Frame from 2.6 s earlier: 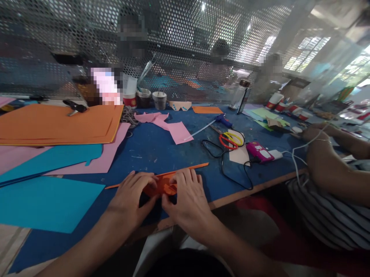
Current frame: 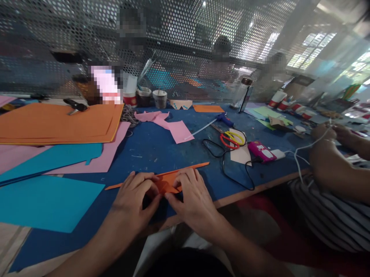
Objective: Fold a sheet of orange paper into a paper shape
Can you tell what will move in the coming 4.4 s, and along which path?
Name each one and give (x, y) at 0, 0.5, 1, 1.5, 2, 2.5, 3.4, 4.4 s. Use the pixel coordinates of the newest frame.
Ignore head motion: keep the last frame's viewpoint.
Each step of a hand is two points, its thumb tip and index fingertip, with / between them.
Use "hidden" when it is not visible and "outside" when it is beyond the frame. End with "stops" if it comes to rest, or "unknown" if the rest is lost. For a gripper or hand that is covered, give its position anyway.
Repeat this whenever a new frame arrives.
left hand: (159, 192)/(155, 197) (161, 192)/(155, 198) (159, 191)/(155, 198) (159, 192)/(154, 199) (158, 192)/(154, 199) (160, 191)/(158, 189) (153, 192)/(157, 184) (146, 182)/(152, 176)
right hand: (170, 192)/(175, 188) (173, 192)/(174, 187) (177, 191)/(175, 187) (175, 192)/(175, 187) (186, 192)/(177, 184) (173, 190)/(173, 182) (181, 193)/(175, 183) (185, 170)/(181, 172)

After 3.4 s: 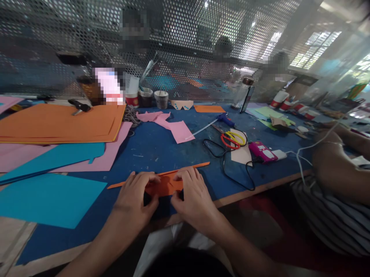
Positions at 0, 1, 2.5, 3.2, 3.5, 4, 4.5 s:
folded orange paper: (166, 182) (165, 183) (161, 178) (162, 179) (162, 178) stops
left hand: (154, 191)/(158, 183) (147, 181)/(152, 175) (148, 171)/(153, 171) (150, 170)/(153, 171) (149, 170)/(152, 170) (149, 168)/(152, 169) (144, 201)/(159, 192)
right hand: (181, 192)/(175, 182) (186, 170)/(182, 172) (186, 157)/(180, 155) (176, 185)/(172, 185) (181, 180)/(175, 180) (182, 174)/(173, 172) (184, 175)/(172, 173)

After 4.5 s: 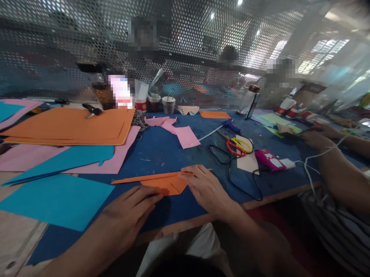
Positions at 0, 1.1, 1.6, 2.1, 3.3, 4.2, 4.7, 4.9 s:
folded orange paper: (165, 183) (164, 203) (164, 208) (164, 207) (165, 207) (167, 204) (166, 192) (164, 175)
left hand: (150, 206)/(165, 198) (135, 244)/(162, 229) (133, 251)/(163, 233) (152, 252)/(166, 227) (165, 250)/(175, 221) (152, 191)/(153, 192) (163, 180)/(163, 185) (157, 168)/(158, 171)
right hand: (190, 181)/(178, 178) (193, 198)/(179, 194) (194, 202)/(180, 197) (194, 201)/(180, 198) (193, 201)/(183, 191) (183, 186)/(182, 191) (182, 176)/(180, 179) (188, 163)/(188, 162)

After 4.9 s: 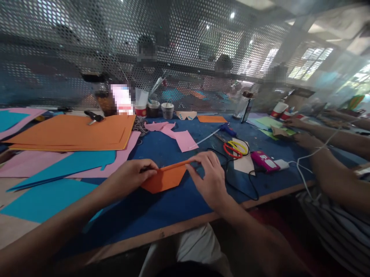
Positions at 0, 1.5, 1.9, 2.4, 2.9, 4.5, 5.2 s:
folded orange paper: (164, 177) (164, 176) (164, 176) (165, 176) (163, 175) (157, 167) (155, 162)
red and yellow scissors: (232, 148) (232, 148) (232, 148) (232, 148) (232, 148) hidden (190, 213)
left hand: (158, 171)/(158, 174) (158, 170)/(158, 171) (159, 170)/(158, 172) (158, 170)/(158, 172) (157, 169)/(157, 171) (150, 163)/(150, 164) (145, 158)/(147, 158)
right hand: (187, 165)/(187, 164) (175, 188)/(172, 178) (175, 187)/(172, 179) (175, 186)/(173, 180) (188, 172)/(185, 169) unknown

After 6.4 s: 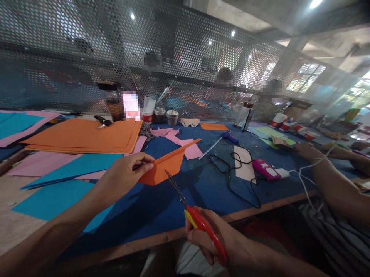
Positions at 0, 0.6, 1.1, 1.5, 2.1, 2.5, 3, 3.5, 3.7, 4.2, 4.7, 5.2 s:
folded orange paper: (162, 168) (163, 167) (163, 167) (163, 168) (163, 167) (163, 167) (159, 167) (160, 170) (160, 171) (162, 173) (164, 180) (167, 184)
red and yellow scissors: (191, 211) (190, 211) (189, 211) (189, 211) (190, 211) (190, 211) (198, 219) (229, 168) (231, 165) (214, 144) (195, 139) (197, 140)
left hand: (154, 164)/(154, 164) (153, 164)/(153, 164) (154, 164)/(154, 164) (154, 164)/(154, 164) (154, 164)/(154, 164) (154, 164)/(154, 165) (153, 164)/(151, 164) (154, 166)/(152, 167) (153, 167)/(151, 168) (156, 168)/(154, 170) (157, 172)/(157, 177) (160, 175)/(161, 180)
right hand: (188, 242)/(189, 237) (189, 238)/(188, 236) (190, 241)/(187, 235) (191, 240)/(186, 233) (193, 238)/(186, 234) (194, 243)/(185, 233) (198, 245)/(198, 239) (233, 173)/(234, 166) (234, 170)/(235, 163) (215, 149)/(216, 141) (198, 142)/(195, 137) (178, 166)/(174, 162)

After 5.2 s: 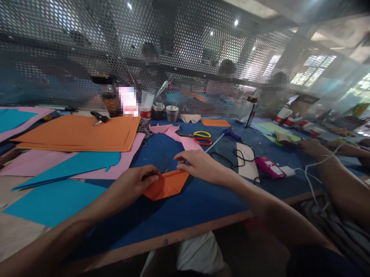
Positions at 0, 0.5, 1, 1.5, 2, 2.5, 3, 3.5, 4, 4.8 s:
left hand: (158, 175)/(160, 179) (160, 177)/(163, 178) (159, 178)/(161, 181) (157, 183)/(163, 186) (155, 189)/(164, 191) (158, 195)/(170, 192) (159, 197)/(169, 196) stops
right hand: (178, 165)/(174, 161) (177, 171)/(177, 175) (176, 173)/(179, 175) (177, 173)/(179, 174) (174, 198)/(175, 195) (175, 195)/(177, 194) (179, 191)/(178, 196) (180, 191)/(178, 194) (179, 193)/(177, 194) (178, 189)/(178, 192)

